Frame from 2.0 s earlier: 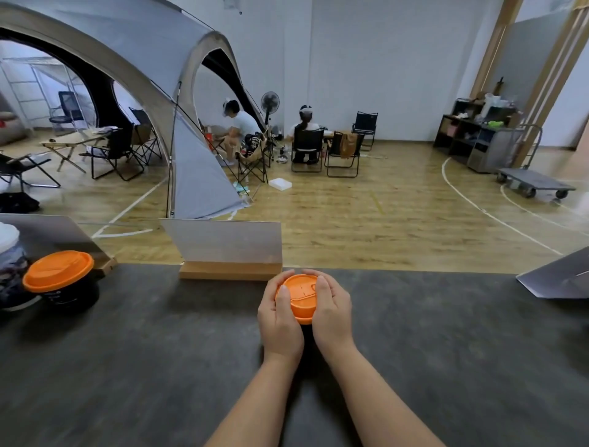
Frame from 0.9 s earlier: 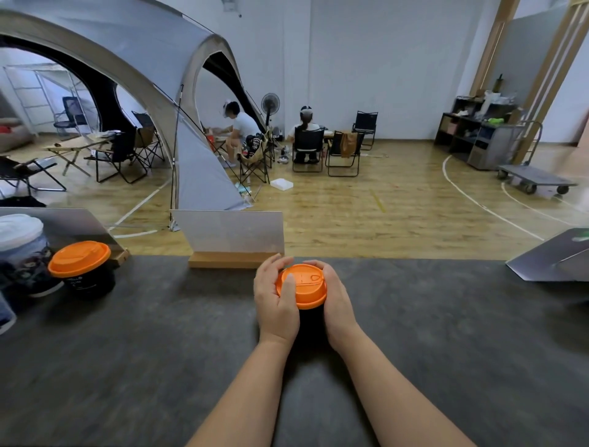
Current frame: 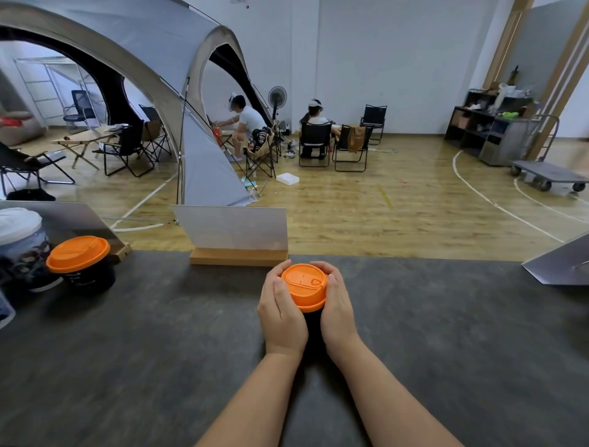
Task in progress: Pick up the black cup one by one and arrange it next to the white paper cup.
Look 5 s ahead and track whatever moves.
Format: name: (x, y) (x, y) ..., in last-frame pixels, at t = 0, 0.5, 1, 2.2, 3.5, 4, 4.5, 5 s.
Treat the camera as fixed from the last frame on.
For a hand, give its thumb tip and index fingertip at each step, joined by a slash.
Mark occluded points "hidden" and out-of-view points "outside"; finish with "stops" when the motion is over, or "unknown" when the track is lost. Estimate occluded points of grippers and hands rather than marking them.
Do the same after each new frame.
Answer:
black cup with orange lid: (305, 293) (304, 297) (303, 296) (1, 319) outside hidden hidden hidden
left hand: (275, 278)/(287, 262) (271, 277)/(280, 261) (272, 280)/(284, 262) outside (20, 316)/(36, 285) (416, 277)/(416, 259) outside outside/(588, 273)
right hand: (327, 275)/(311, 266) (325, 277)/(314, 272) (325, 278)/(311, 265) (75, 293)/(49, 286) (187, 273)/(175, 259) (553, 303)/(526, 278) outside outside

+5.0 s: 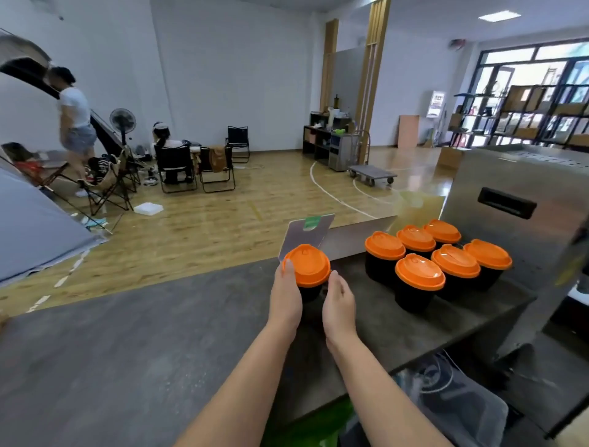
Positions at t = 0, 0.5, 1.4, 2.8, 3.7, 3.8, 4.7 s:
black cup with orange lid: (306, 273) (91, 328) (137, 339) (138, 341) (137, 346) (136, 343) (143, 346)
left hand: (286, 259)/(291, 257) (64, 307)/(79, 306) (105, 301)/(117, 312) (116, 330)/(119, 307) (103, 335)/(121, 316) (117, 334)/(125, 313) (102, 348)/(116, 325)
right hand: (333, 270)/(322, 269) (125, 308)/(111, 317) (171, 311)/(160, 304) (167, 311)/(146, 303) (150, 316)/(146, 312) (140, 327)/(141, 310) (178, 306)/(155, 308)

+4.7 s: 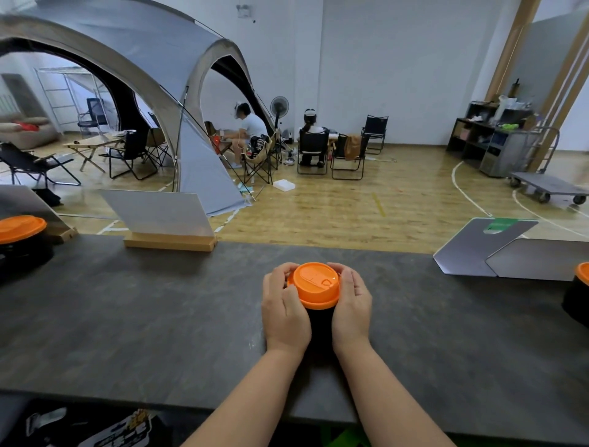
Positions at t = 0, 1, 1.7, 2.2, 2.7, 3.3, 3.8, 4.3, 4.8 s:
black cup with orange lid: (317, 295) (311, 293) (65, 298) outside outside outside outside hidden hidden
left hand: (288, 284)/(298, 269) (294, 281)/(300, 262) (47, 298)/(47, 274) outside outside outside outside (145, 253)/(168, 242) (467, 282)/(492, 284)
right hand: (345, 270)/(327, 266) (321, 278)/(313, 266) (91, 280)/(99, 259) outside outside outside outside (243, 258)/(251, 251) outside

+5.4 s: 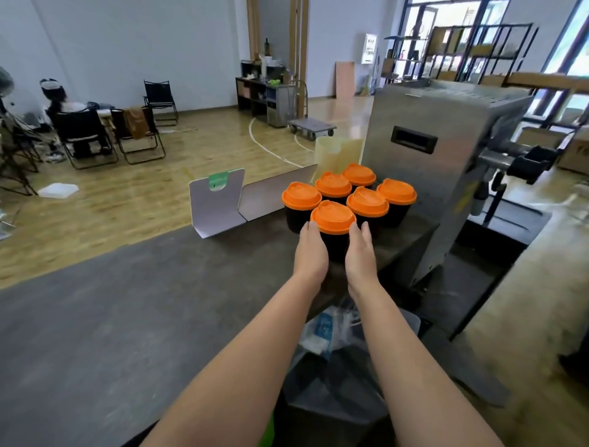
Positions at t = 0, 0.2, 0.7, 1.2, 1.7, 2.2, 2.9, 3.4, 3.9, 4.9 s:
black cup with orange lid: (333, 229) (311, 228) outside outside outside outside outside outside outside outside
left hand: (311, 218)/(311, 217) (290, 220)/(293, 216) outside outside outside outside outside outside outside outside
right hand: (354, 220)/(367, 219) (337, 226)/(343, 220) (52, 297)/(53, 285) (18, 332)/(5, 346) (38, 291)/(14, 297) outside outside outside outside outside

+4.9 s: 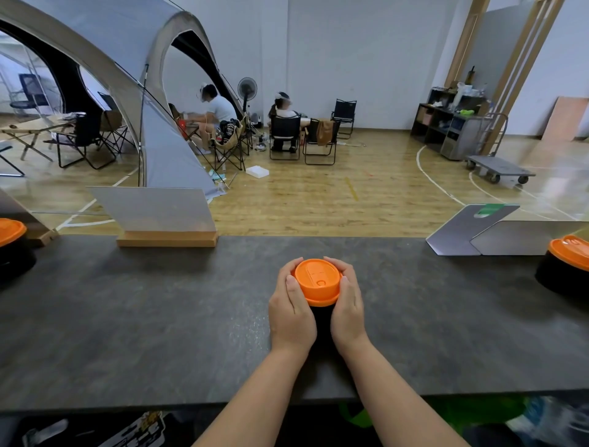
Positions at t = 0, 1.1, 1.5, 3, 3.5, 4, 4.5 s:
black cup with orange lid: (318, 290) (317, 288) (326, 299) (317, 301) (319, 306) (211, 285) (36, 256)
left hand: (289, 275)/(301, 260) (287, 273)/(299, 257) (287, 274)/(299, 260) (286, 280)/(303, 267) (279, 280)/(286, 264) (159, 296)/(182, 275) outside/(14, 247)
right hand: (341, 276)/(323, 264) (338, 277)/(324, 263) (357, 271)/(344, 269) (337, 282)/(321, 271) (327, 278)/(321, 269) (234, 264)/(232, 257) (70, 239)/(70, 237)

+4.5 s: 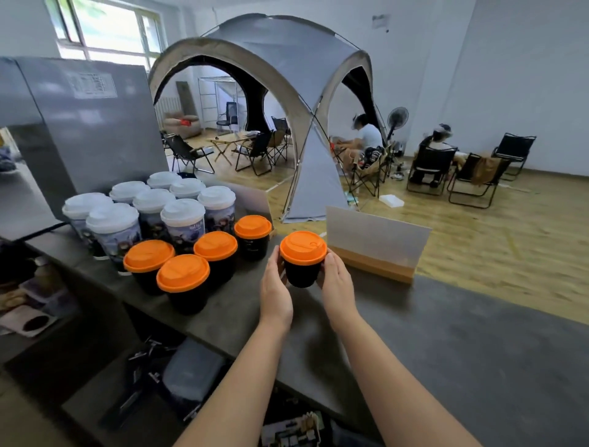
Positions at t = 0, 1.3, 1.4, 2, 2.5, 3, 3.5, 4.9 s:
black cup with orange lid: (303, 258) (288, 244) stops
left hand: (273, 258)/(278, 243) (293, 243)/(313, 248) (322, 248)/(341, 254) outside outside outside outside outside
right hand: (324, 250)/(314, 246) (373, 255)/(348, 256) (405, 267)/(381, 264) outside unknown

